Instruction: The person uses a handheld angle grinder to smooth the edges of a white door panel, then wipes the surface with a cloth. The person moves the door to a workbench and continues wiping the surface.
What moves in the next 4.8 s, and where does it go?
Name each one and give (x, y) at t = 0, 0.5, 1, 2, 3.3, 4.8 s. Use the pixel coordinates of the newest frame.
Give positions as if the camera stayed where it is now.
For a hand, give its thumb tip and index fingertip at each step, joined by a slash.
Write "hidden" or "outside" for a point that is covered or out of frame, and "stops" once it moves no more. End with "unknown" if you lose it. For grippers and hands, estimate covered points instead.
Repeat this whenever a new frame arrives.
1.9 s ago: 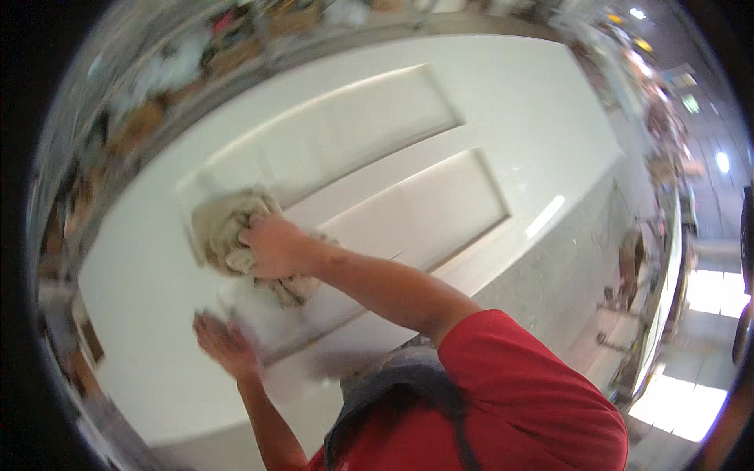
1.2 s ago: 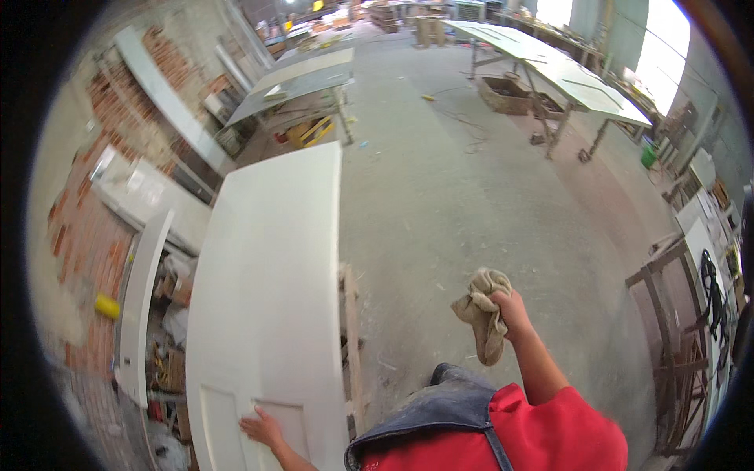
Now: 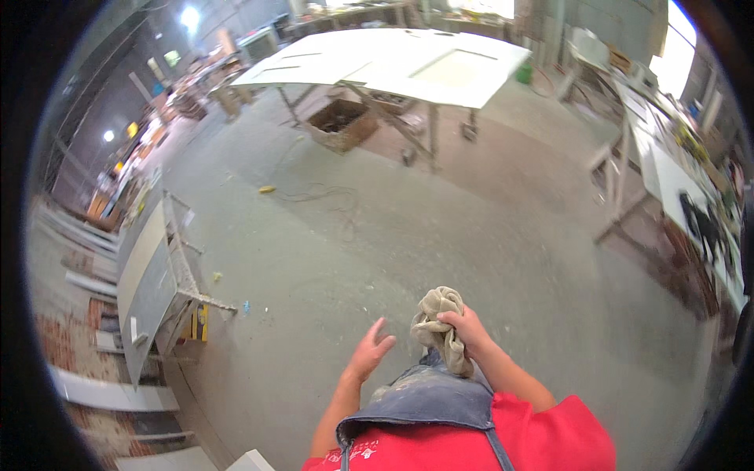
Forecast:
beige cloth rag: (438, 323) (428, 212) (505, 114) (512, 52) (456, 19) (351, 23)
left hand: (392, 335)/(380, 318) (388, 211)/(411, 205) (488, 94)/(504, 99) (498, 43)/(505, 44) (445, 15)/(447, 18) (343, 21)/(345, 24)
right hand: (438, 315)/(435, 304) (427, 229)/(418, 202) (558, 193)/(557, 195) (582, 92)/(580, 93) (513, 69)/(516, 72) (363, 15)/(362, 17)

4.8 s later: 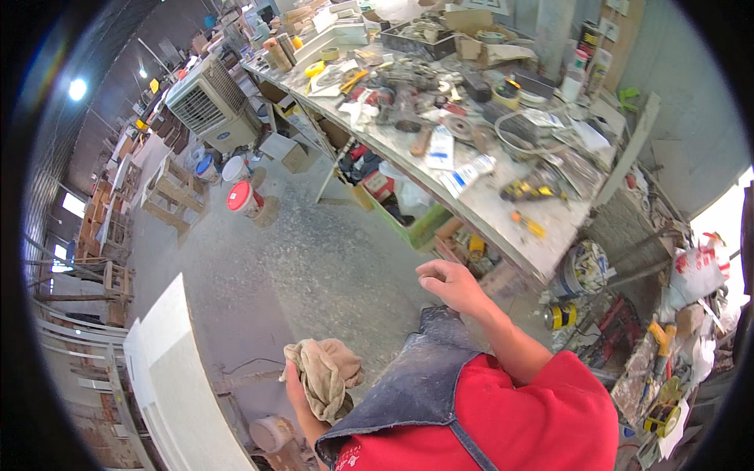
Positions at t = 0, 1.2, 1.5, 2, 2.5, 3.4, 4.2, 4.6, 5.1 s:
beige cloth rag: (325, 374) (220, 211) (202, 202) (177, 212) (138, 264) (127, 314) (124, 377) (149, 445) outside
metal utility knife: hidden (381, 72) (351, 64) (306, 56) (167, 210) (120, 294) (130, 395) (145, 433) outside
left hand: (286, 361)/(305, 347) (210, 196)/(223, 199) (187, 196)/(199, 197) (165, 211)/(174, 210) (129, 272)/(136, 273) (126, 318)/(127, 327) (122, 380)/(127, 388) (150, 452)/(153, 455) outside
right hand: (426, 284)/(421, 273) (376, 74)/(393, 72) (419, 71)/(431, 78) (303, 46)/(308, 50) (166, 209)/(168, 211) (119, 298)/(122, 300) (129, 396)/(133, 398) (145, 435)/(148, 435) outside

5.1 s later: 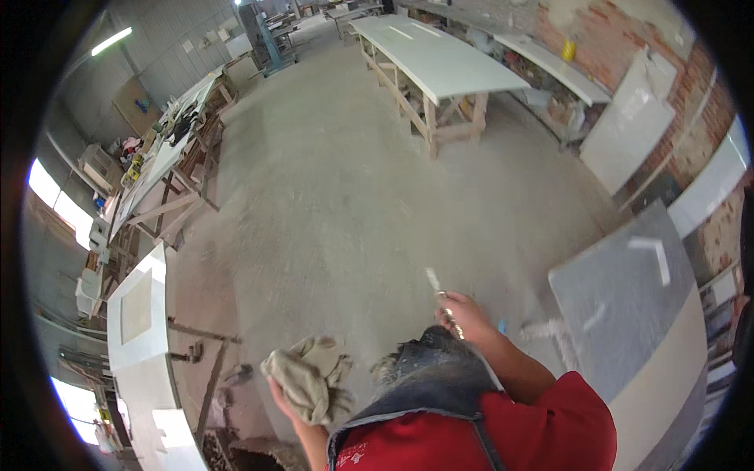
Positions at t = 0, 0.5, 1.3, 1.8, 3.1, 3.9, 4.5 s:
beige cloth rag: (310, 379) (281, 178) (295, 75) (334, 29) (361, 24) (392, 25) (425, 43)
metal utility knife: (444, 301) (395, 146) (384, 44) (398, 35) (389, 32) (367, 50) (341, 76)
left hand: (272, 381)/(284, 361) (257, 174)/(271, 165) (284, 68)/(293, 69) (326, 23)/(332, 24) (359, 14)/(364, 18) (387, 28)/(389, 28) (416, 45)/(424, 45)
right hand: (440, 297)/(436, 300) (393, 140)/(393, 144) (382, 42)/(388, 41) (395, 36)/(402, 34) (383, 34)/(390, 34) (364, 48)/(371, 52) (341, 73)/(346, 80)

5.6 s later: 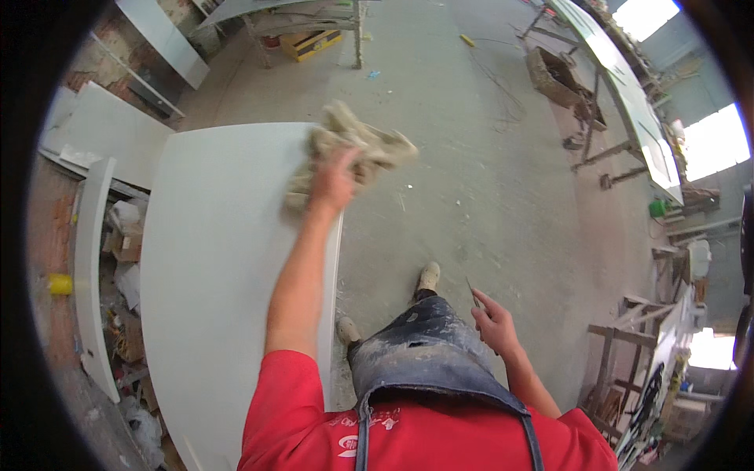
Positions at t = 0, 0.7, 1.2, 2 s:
beige cloth rag: (348, 153) (476, 177) (503, 155) outside
left hand: (346, 174)/(356, 149) (483, 169)/(479, 161) (351, 180)/(335, 166) (421, 156)/(403, 166)
right hand: (474, 310)/(475, 291) (485, 189)/(471, 177) (510, 145)/(497, 148) outside

